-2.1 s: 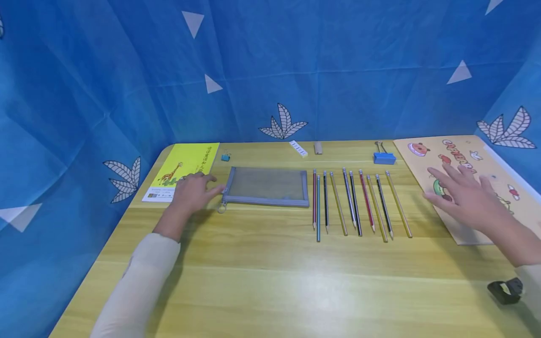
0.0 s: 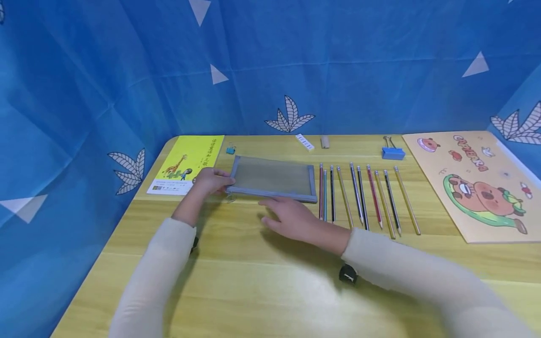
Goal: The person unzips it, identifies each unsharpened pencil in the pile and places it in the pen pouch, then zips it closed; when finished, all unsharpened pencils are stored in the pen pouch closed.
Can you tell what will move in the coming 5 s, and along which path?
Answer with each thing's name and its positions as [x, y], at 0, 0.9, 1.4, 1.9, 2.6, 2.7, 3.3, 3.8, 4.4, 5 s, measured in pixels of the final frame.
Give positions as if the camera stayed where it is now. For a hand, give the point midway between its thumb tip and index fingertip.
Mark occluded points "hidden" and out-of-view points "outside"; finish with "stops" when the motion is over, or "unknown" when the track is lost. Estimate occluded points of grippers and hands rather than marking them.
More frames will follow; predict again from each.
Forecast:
right hand: [263, 211] [237, 200] [239, 197] [238, 197] [254, 192] [258, 191] [283, 184] [310, 177] [325, 175] [325, 178]

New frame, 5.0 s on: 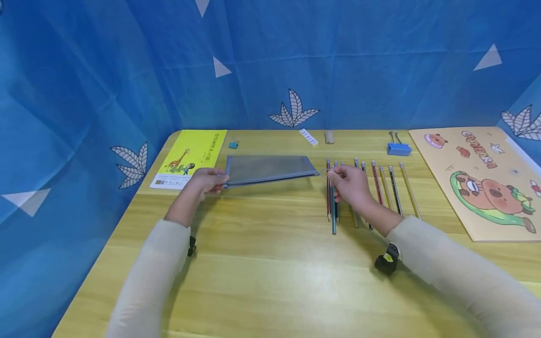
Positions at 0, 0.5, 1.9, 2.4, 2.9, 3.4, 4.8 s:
left hand: [230, 176] [229, 176] [255, 188] [255, 185] [250, 181] stops
right hand: [329, 174] [326, 178] [325, 174] [334, 170] [405, 171] [417, 196] [414, 192]

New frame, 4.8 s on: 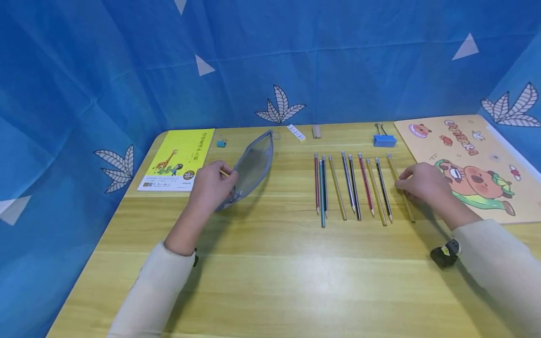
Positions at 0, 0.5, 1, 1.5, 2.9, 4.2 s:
gray mesh zipper pen pouch: [252, 168] [251, 167] [252, 168] [253, 170] [260, 170] [263, 172]
yellow unsharpened pencil: [401, 188] [405, 175] [354, 175] [294, 181] hidden hidden
left hand: [238, 175] [238, 175] [238, 176] [242, 178] [255, 184] [249, 182]
right hand: [399, 183] [400, 163] [348, 165] [292, 176] [261, 176] [370, 167]

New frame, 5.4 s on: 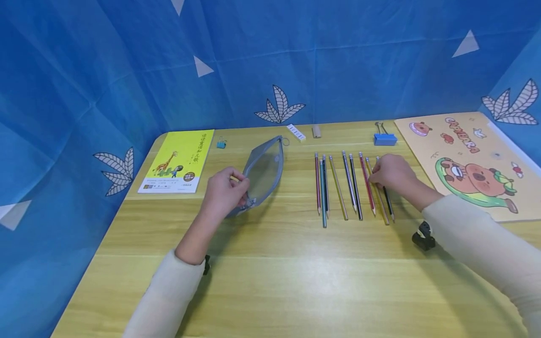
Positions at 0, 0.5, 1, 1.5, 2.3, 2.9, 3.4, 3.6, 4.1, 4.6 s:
yellow unsharpened pencil: [378, 192] [381, 182] [344, 182] [300, 183] [270, 177] hidden hidden hidden hidden hidden
right hand: [376, 182] [380, 171] [340, 165] [298, 168] [273, 160] [276, 159] [326, 149] [343, 155] [356, 169] [355, 178]

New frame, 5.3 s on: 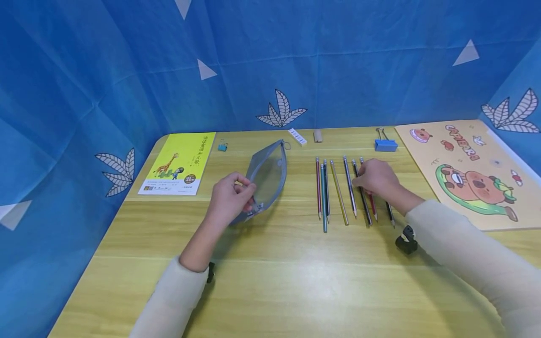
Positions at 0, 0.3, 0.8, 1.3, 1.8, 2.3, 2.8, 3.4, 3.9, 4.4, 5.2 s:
dark striped unsharpened pencil: [363, 192] [364, 188] [342, 195] [299, 187] [282, 179] [277, 180] hidden hidden hidden hidden hidden
right hand: [359, 184] [359, 174] [330, 176] [293, 170] [281, 163] [279, 162] [285, 166] [331, 162] [340, 176] [338, 183] [339, 170]

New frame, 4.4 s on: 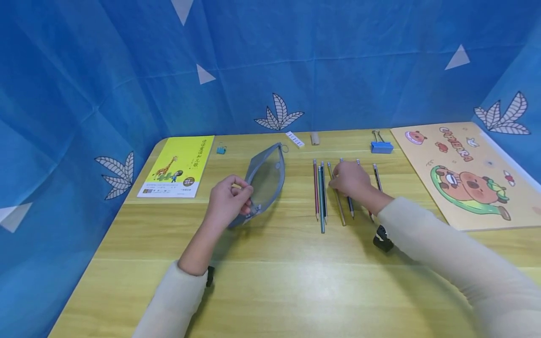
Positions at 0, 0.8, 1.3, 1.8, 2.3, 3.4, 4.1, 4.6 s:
yellow unsharpened pencil: [336, 192] [339, 186] [322, 185] [293, 192] [276, 183] hidden hidden hidden
right hand: [335, 184] [336, 172] [322, 168] [289, 176] [278, 170] [298, 166] [324, 184] [325, 183]

